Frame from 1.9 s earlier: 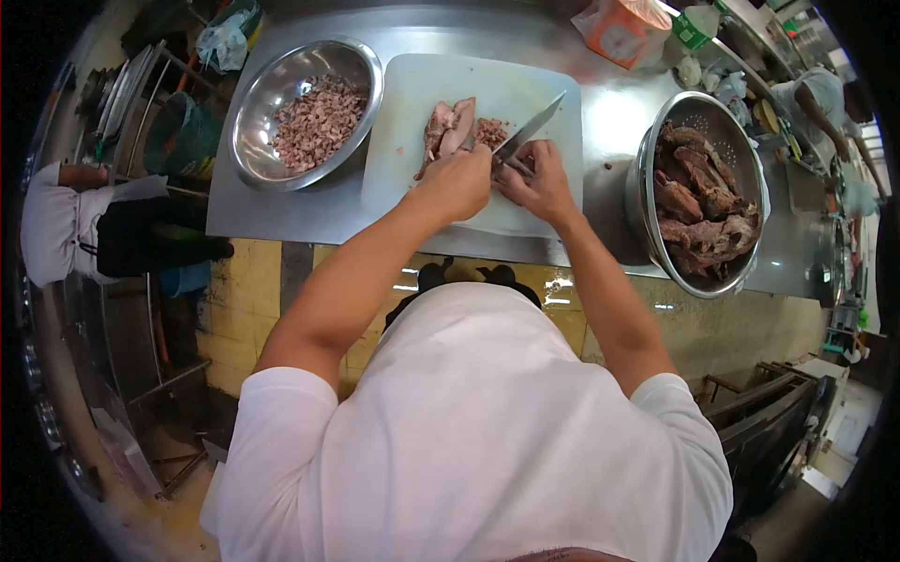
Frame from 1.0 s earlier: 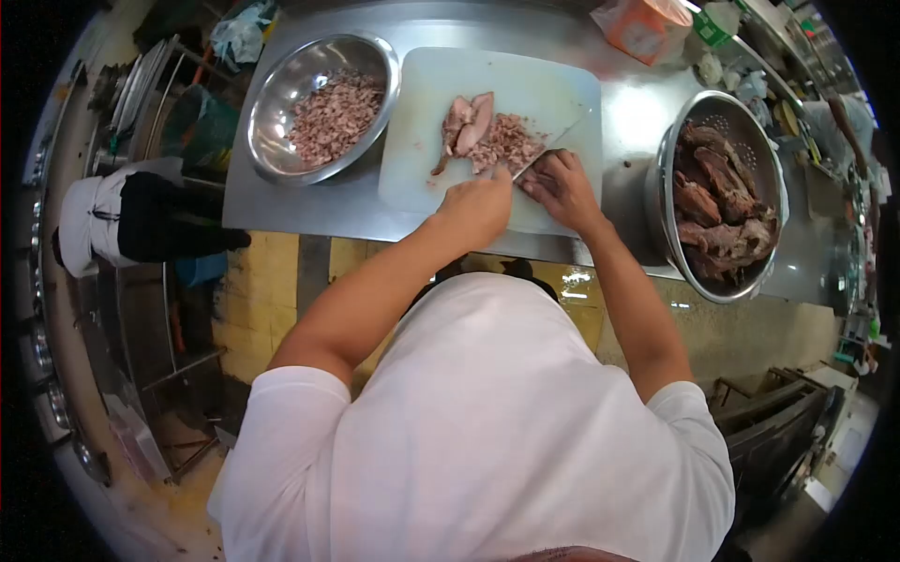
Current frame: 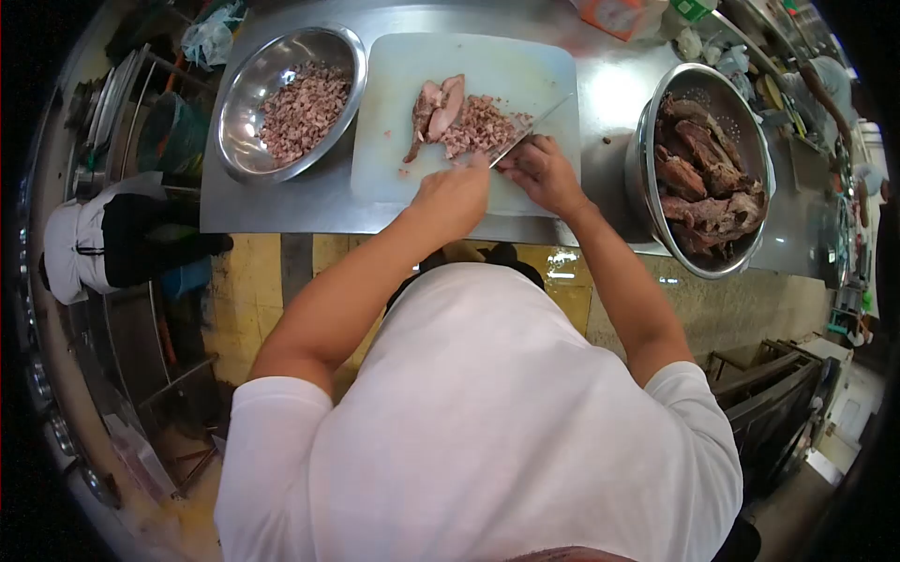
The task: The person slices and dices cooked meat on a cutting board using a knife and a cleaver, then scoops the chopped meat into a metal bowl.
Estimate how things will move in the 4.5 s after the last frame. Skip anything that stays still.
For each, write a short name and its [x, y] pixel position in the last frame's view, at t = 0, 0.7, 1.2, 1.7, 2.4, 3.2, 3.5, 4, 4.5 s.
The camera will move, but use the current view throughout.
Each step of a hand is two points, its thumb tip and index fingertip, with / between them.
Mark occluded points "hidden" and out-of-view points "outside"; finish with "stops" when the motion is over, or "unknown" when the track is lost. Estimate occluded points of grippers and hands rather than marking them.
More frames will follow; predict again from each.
steel cleaver with wooden handle: [517, 140] [526, 133] [527, 140] [528, 134] [529, 149] [521, 144] [535, 162] [543, 154] [534, 175]
left hand: [470, 191]/[468, 180] [479, 177]/[480, 165] [465, 192]/[469, 176] [477, 180]/[478, 166] [472, 199]/[473, 184] [472, 191]/[462, 185] [477, 214]/[480, 199] [480, 200]/[483, 184] [477, 220]/[477, 208]
right hand: [510, 176]/[511, 159] [517, 175]/[522, 157] [517, 173]/[525, 157] [517, 179]/[526, 161] [522, 178]/[527, 161] [529, 190]/[549, 145] [530, 184]/[535, 166] [534, 181]/[538, 170] [542, 186]/[542, 177]

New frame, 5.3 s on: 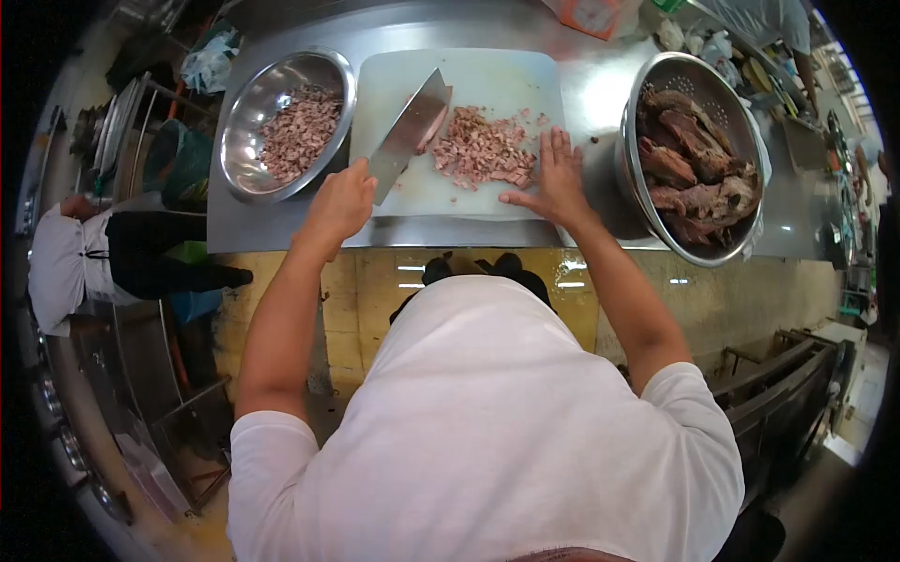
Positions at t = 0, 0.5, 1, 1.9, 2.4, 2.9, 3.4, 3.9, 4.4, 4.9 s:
steel cleaver with wooden handle: [404, 138] [441, 141] [436, 150] [486, 157] [270, 126] [281, 107] [436, 139] [472, 142] [478, 145] [355, 91]
bunch of chopped meat strips: [482, 150] [473, 151] [478, 147] [489, 138] [280, 118] hidden hidden hidden hidden hidden
oval slice of cooked meat: [437, 122] [439, 120] [429, 117] [429, 117] [429, 117] [428, 111] [478, 151] [481, 149] [481, 145] [472, 148]
left hand: [373, 177]/[364, 176] [399, 196]/[391, 193] [403, 204]/[395, 205] [487, 188]/[480, 196] [269, 158]/[270, 163] [271, 146]/[268, 153] [405, 181]/[393, 185] [424, 180]/[417, 175] [430, 180]/[423, 173] [336, 141]/[339, 142]
right hand: [504, 199]/[547, 131] [482, 184]/[505, 104] unknown

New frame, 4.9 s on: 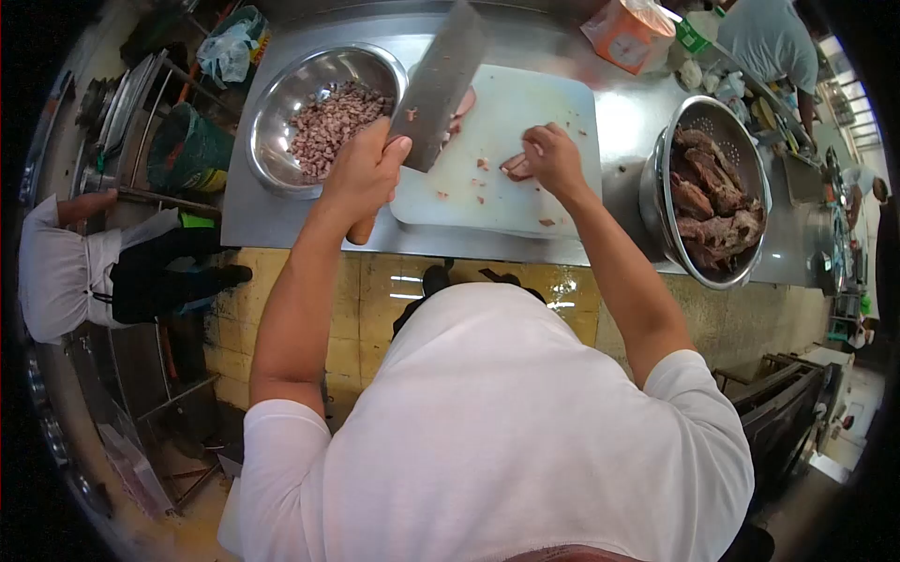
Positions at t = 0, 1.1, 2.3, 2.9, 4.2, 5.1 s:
steel cleaver with wooden handle: [433, 96] [536, 183] [550, 180] [493, 156] [534, 149] [530, 167]
oval slice of cooked meat: [517, 166] [536, 170] [534, 169] [514, 162] stops
left hand: [409, 143]/[408, 144] [491, 214]/[481, 208] [501, 211]/[493, 203] [463, 211]/[452, 206] [486, 196]/[483, 189] [479, 211]/[478, 201]
right hand: [525, 144]/[525, 136] [559, 191]/[560, 183] [558, 192]/[557, 187] [522, 188]/[522, 157] [521, 176]/[519, 154] [531, 180]/[530, 169]

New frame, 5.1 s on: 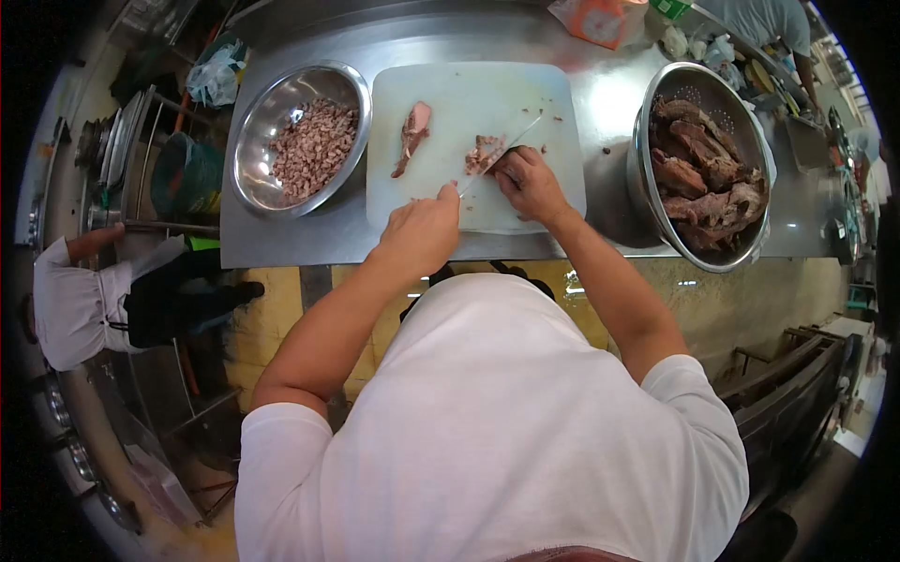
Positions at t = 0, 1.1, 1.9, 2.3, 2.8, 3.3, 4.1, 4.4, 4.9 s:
steel cleaver with wooden handle: [492, 163] [495, 166] [512, 153] [515, 153] [507, 165] [522, 159] [525, 160] [529, 161] [524, 177]
left hand: [444, 215]/[443, 205] [448, 212]/[447, 203] [462, 197]/[461, 190] [465, 196]/[466, 183] [458, 209]/[458, 198] [460, 204]/[460, 192] [468, 200]/[470, 189] [472, 202]/[473, 190] [467, 219]/[469, 207]
right hand: [503, 175]/[500, 164] [508, 182]/[503, 167] [510, 182]/[505, 171] [508, 182]/[506, 171] [516, 185]/[517, 176] [514, 183]/[517, 174] [520, 184]/[519, 174] [523, 190]/[522, 182] [535, 195]/[535, 184]

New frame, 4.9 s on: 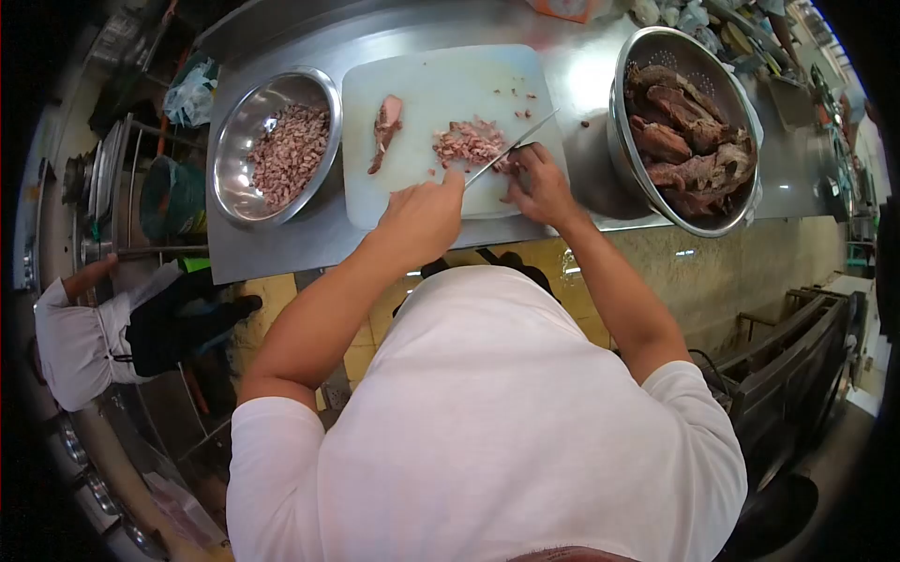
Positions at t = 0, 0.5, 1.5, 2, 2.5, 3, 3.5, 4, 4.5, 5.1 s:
steel cleaver with wooden handle: [499, 157] [508, 158] [401, 168] [426, 138] [443, 168] [253, 163] [251, 178] [433, 139] [456, 170] [451, 161]
oval slice of cooked meat: [475, 146] [475, 146] [476, 148] [469, 145] [464, 151] [261, 132] hidden hidden hidden hidden
long tapered slice of cooked meat: [385, 129] [385, 129] [385, 129] [385, 129] [385, 129] [385, 129] [391, 144] [470, 149] [496, 143] [480, 173]
left hand: [445, 207]/[446, 194] [452, 203]/[453, 195] [384, 231]/[372, 229] [407, 203]/[399, 201] [442, 214]/[440, 214] [285, 218]/[287, 224] [267, 229]/[270, 228] [407, 191]/[408, 194] [423, 204]/[423, 206] [426, 200]/[425, 202]
right hand: [514, 175]/[512, 164] [516, 171]/[517, 165] [497, 208]/[528, 133] [467, 168]/[477, 101] [444, 171]/[466, 123] [266, 145]/[265, 126] [410, 139]/[396, 129] [507, 150]/[509, 132] [509, 147]/[506, 145] [497, 173]/[491, 169]

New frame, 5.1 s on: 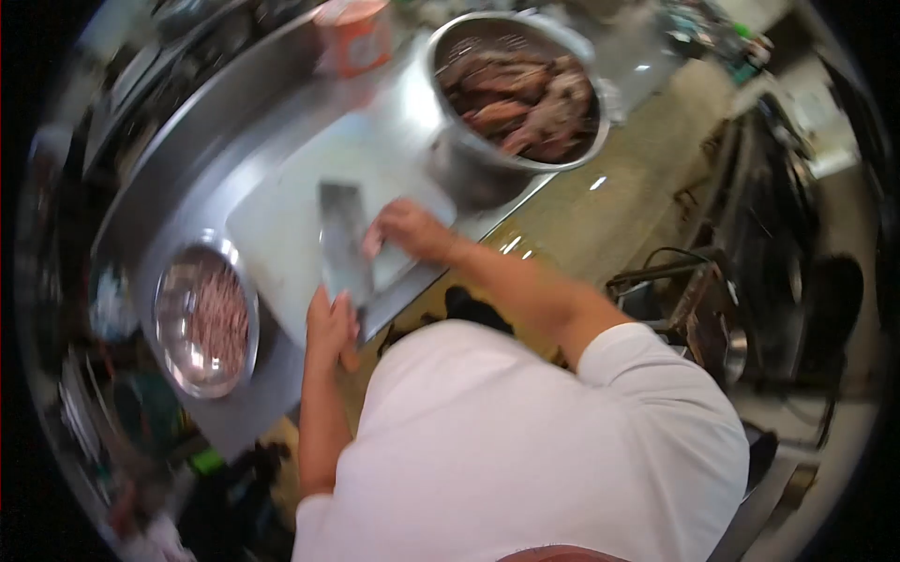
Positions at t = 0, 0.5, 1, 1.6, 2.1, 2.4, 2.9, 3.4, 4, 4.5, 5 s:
steel cleaver with wooden handle: [345, 249] [361, 240] [364, 235] [284, 245] [266, 272] [337, 246] [364, 233] [376, 222] [385, 210] [340, 229] [297, 276]
long tapered slice of cooked meat: [373, 243] [354, 242] [354, 240] [345, 246] [350, 243] [377, 233] [376, 235] [372, 233] [376, 224] [374, 231] [348, 230]
left hand: [345, 291]/[345, 293] [346, 306]/[338, 304] [348, 308]/[343, 300] [290, 297]/[289, 312] [284, 319]/[284, 333] [338, 299]/[333, 308] [360, 293]/[351, 299] [364, 291]/[359, 282] [367, 277]/[353, 235] [335, 277]/[330, 285] [313, 318]/[309, 328]
right hand: [385, 234]/[379, 234] [387, 228]/[381, 216] [390, 223]/[385, 216] [374, 229]/[366, 223] [357, 234]/[345, 229] [401, 219]/[385, 216] [398, 228]/[386, 221] [396, 225]/[387, 220] [404, 226]/[399, 220] [401, 230]/[388, 223] [359, 240]/[348, 210]

